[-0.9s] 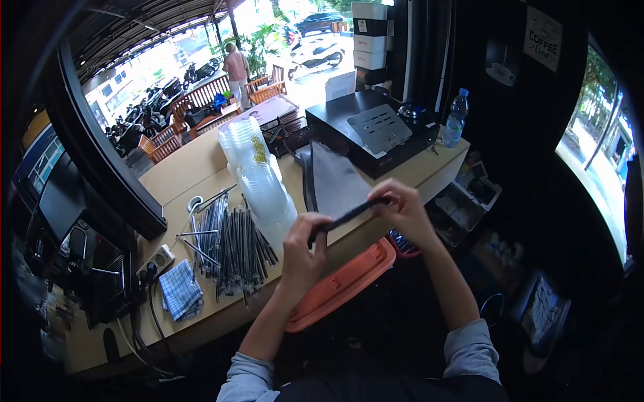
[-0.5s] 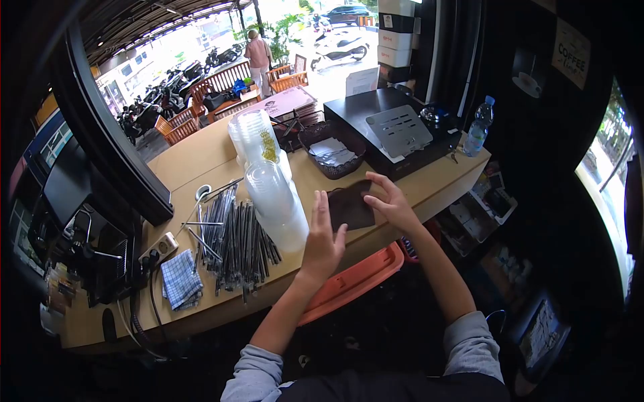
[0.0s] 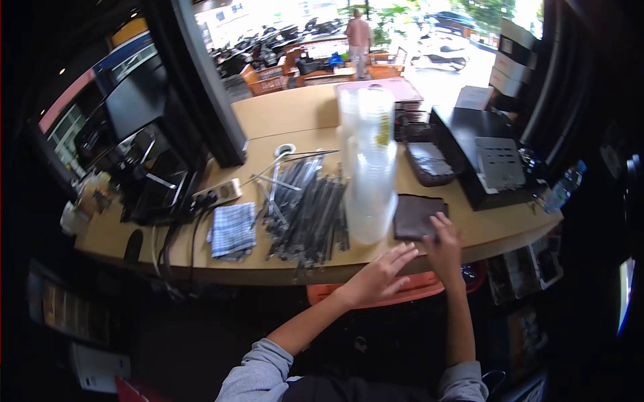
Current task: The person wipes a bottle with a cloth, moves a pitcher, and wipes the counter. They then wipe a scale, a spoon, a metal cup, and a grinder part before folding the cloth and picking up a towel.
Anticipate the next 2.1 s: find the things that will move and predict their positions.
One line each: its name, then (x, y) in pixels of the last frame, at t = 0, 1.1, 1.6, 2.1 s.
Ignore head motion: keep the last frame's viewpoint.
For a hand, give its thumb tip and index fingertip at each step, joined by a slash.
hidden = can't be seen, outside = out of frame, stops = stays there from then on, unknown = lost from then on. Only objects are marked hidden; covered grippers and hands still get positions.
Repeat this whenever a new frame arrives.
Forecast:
blue and white checkered towel: (233, 230) (213, 229) (175, 237) (162, 254)
left hand: (408, 280)/(416, 249) (174, 267)/(176, 256) (188, 232)/(186, 217) (133, 246)/(138, 242)
right hand: (428, 235)/(434, 220) (219, 205)/(222, 203) (157, 210)/(167, 202) (200, 217)/(208, 211)

